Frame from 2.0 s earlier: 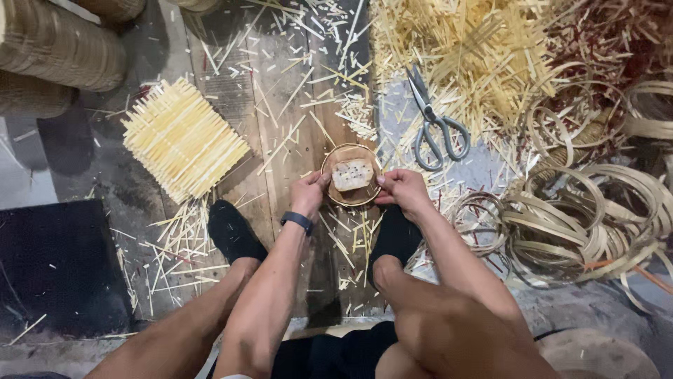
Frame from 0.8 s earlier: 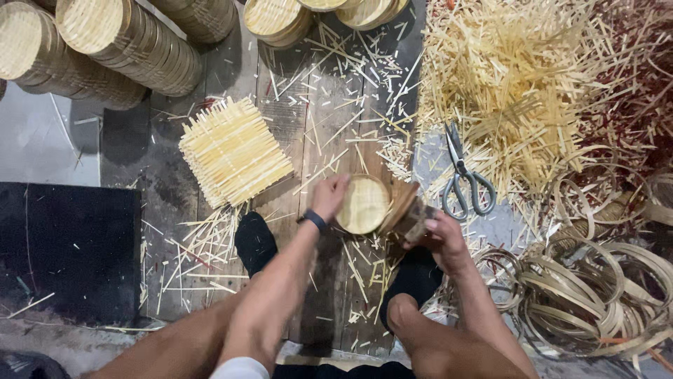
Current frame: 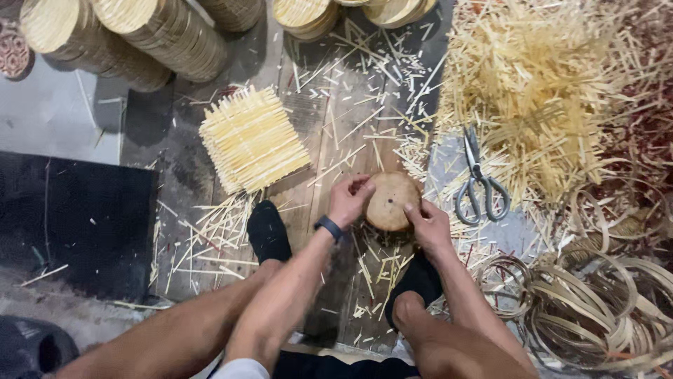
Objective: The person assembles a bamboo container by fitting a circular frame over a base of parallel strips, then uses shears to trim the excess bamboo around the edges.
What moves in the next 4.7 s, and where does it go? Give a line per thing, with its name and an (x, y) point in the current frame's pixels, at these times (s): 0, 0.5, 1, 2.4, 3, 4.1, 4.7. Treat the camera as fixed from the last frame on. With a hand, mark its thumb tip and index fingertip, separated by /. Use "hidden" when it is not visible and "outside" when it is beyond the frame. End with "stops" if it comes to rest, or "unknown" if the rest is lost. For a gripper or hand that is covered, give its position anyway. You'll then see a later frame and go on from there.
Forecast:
woven bamboo strip base: (254, 138) (259, 129) (283, 112) (388, 189) (387, 194) (396, 193) (396, 193)
thin bamboo hoop: hidden hidden hidden hidden hidden (501, 217) (416, 307)
left hand: (372, 185)/(368, 179) (289, 159)/(285, 149) (300, 155)/(299, 148) (356, 185)/(341, 174) (355, 194)/(347, 186) (479, 213)/(488, 199) (419, 200)/(411, 251)
right hand: (409, 203)/(404, 207) (421, 207)/(418, 206) (436, 205)/(423, 205) (412, 208)/(417, 204) (408, 210)/(411, 205) (522, 210)/(533, 207) (410, 264)/(412, 255)

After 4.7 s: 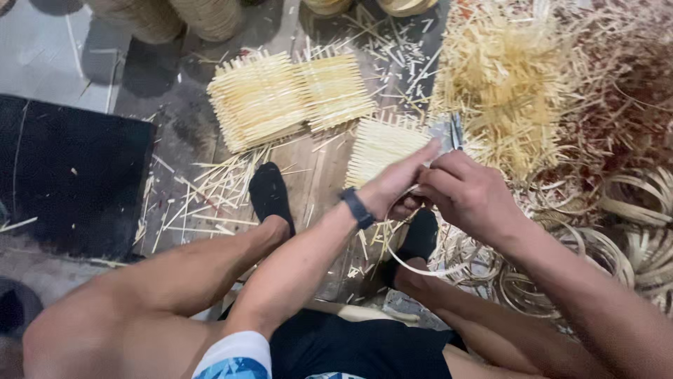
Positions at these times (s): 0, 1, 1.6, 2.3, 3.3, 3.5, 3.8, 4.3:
thin bamboo hoop: (429, 226) (397, 174) (392, 159) (380, 164) (379, 164) (384, 166) (390, 162) (388, 161)
left hand: (431, 139)/(421, 185) (385, 135)/(380, 148) (367, 142)/(365, 141) (356, 150)/(351, 147) (357, 151)/(352, 147) (361, 155)/(356, 150) (400, 141)/(402, 134) (399, 133)/(396, 135)
right hand: (427, 189)/(431, 178) (434, 145)/(427, 167) (418, 158)/(423, 159) (407, 165)/(411, 163) (403, 166)/(407, 167) (408, 167)/(412, 166) (382, 176)/(379, 194) (374, 186)/(370, 199)

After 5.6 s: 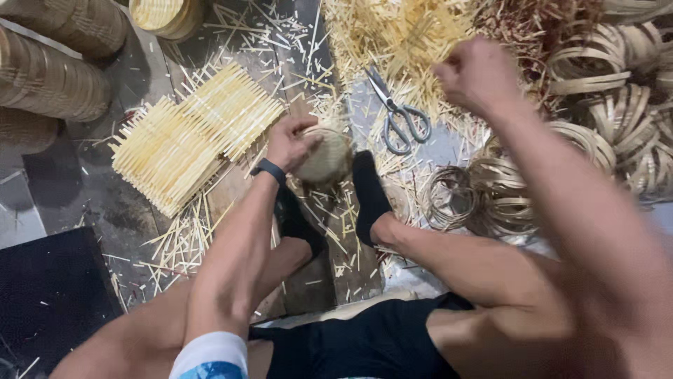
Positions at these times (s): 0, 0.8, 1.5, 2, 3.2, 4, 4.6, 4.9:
round wooden mold with block handle: hidden (324, 159) (328, 147) (336, 150) (331, 148) (332, 152) (331, 150) (327, 151)
large gray-handled shears: (395, 112) (394, 118) (377, 145) (375, 135) (379, 135) (378, 133) (370, 130) (382, 128)
left hand: (319, 137)/(314, 124) (330, 171)/(314, 138) (345, 158)/(311, 132) (343, 164)/(324, 130) (345, 161)/(317, 131) (333, 168)/(335, 141) (344, 164)/(342, 145) (339, 163)/(322, 135)
right hand: (439, 73)/(450, 77) (412, 149)/(420, 128) (380, 164)/(396, 149) (389, 149)/(403, 132) (387, 153)/(406, 135) (390, 149)/(407, 136) (387, 146)/(400, 133) (402, 146)/(408, 133)

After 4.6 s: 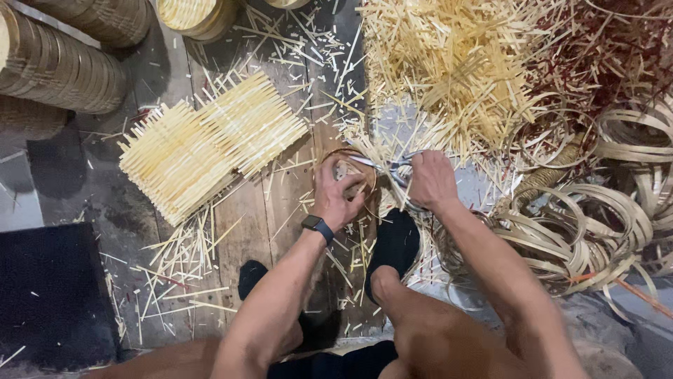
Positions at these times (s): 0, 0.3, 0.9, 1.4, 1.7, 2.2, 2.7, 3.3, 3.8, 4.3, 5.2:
round wooden mold with block handle: (348, 177) (343, 178) (345, 176) (347, 178) (347, 180) (345, 182) (346, 189) (345, 192) (354, 184) (346, 176) (351, 171)
large gray-handled shears: (393, 166) (407, 168) (392, 169) (390, 168) (390, 168) (435, 153) (448, 196) (439, 147) stops
woven bamboo strip base: (347, 176) (341, 176) (343, 176) (343, 179) (342, 180) (342, 180) (342, 188) (342, 190) (352, 174) (348, 176) (348, 168)
thin bamboo hoop: (347, 177) (341, 176) (343, 176) (343, 179) (342, 180) (342, 180) (342, 188) (342, 190) (352, 174) (348, 176) (348, 167)
left hand: (359, 195)/(361, 175) (354, 193)/(341, 162) (352, 190)/(338, 162) (344, 192)/(344, 164) (344, 194)/(351, 167) (335, 195)/(342, 161) (329, 172)/(325, 170) (325, 178)/(321, 174) (343, 156)/(343, 150) (326, 153)/(331, 150) (334, 177)/(329, 167)
right hand: (408, 178)/(423, 167) (423, 182)/(433, 169) (400, 184)/(420, 168) (408, 177)/(422, 168) (402, 180)/(420, 167) (428, 170)/(447, 173) (443, 197)/(448, 198) (377, 205)/(375, 185) (374, 170)/(373, 166) (374, 179)/(370, 182) (356, 176)/(367, 170)

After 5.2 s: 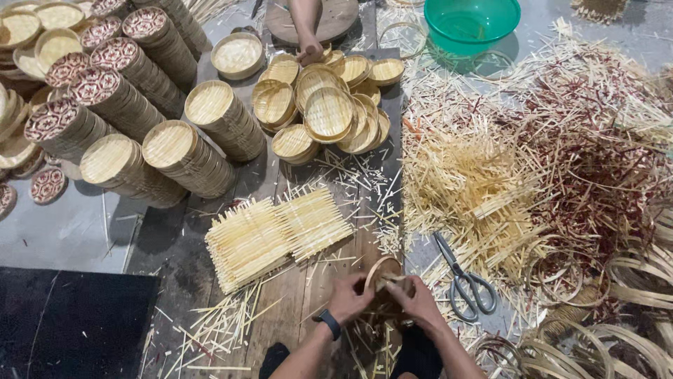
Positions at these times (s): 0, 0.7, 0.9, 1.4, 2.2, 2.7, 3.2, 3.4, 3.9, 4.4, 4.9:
round wooden mold with block handle: (387, 282) (401, 290) (408, 291) (382, 293) (373, 287) hidden hidden hidden hidden hidden hidden
woven bamboo strip base: (383, 284) (367, 288) (356, 238) (338, 119) stops
woven bamboo strip base: (313, 222) (313, 222) (313, 222) (313, 222) (336, 223) (373, 284) (379, 281) (383, 277) stops
thin bamboo hoop: (383, 284) (367, 288) (356, 238) (336, 116) stops
thin bamboo hoop: hidden hidden hidden hidden hidden hidden hidden (580, 275) (564, 280) (457, 319) (441, 328)
left hand: (372, 285)/(368, 278) (361, 261)/(361, 262) (335, 217)/(338, 219) (370, 283)/(371, 286) (332, 252)/(336, 235) (352, 289)/(339, 271) (352, 285)/(345, 279) (350, 280)/(337, 267) (327, 263)/(314, 252) (442, 293)/(443, 288) (434, 336)/(428, 322)
right hand: (391, 285)/(400, 285) (419, 294)/(406, 288) (426, 295)/(411, 293) (408, 291)/(393, 283) (411, 284)/(403, 290) (396, 293)/(401, 293) (399, 292)/(403, 291) (464, 275)/(467, 275) (522, 288)/(526, 286) (494, 301)/(494, 294) (448, 328)/(457, 316)

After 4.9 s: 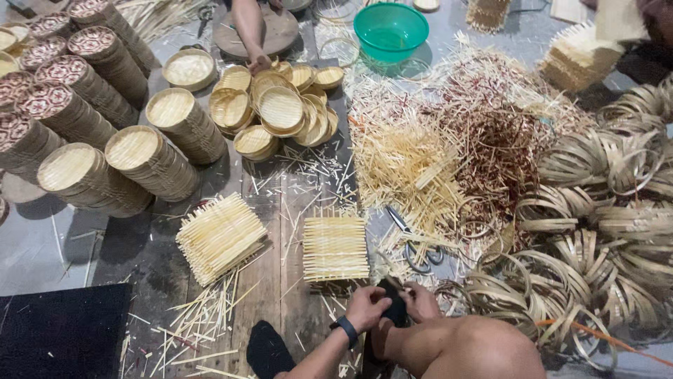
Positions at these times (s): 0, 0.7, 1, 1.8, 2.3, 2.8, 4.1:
thin bamboo hoop: (393, 290) (393, 257) (375, 276) (337, 227) (337, 218) (336, 246) (341, 237)
left hand: (388, 300)/(383, 291) (381, 233)/(384, 233) (345, 203)/(352, 236) (313, 195)/(334, 213) (302, 198)/(318, 204) (318, 210)/(314, 223) (314, 216)/(319, 230)
right hand: (400, 294)/(405, 285) (399, 234)/(397, 224) (359, 240)/(351, 235) (346, 223)/(351, 219) (369, 185)/(358, 201) (354, 207)/(364, 229) (361, 202)/(368, 220)

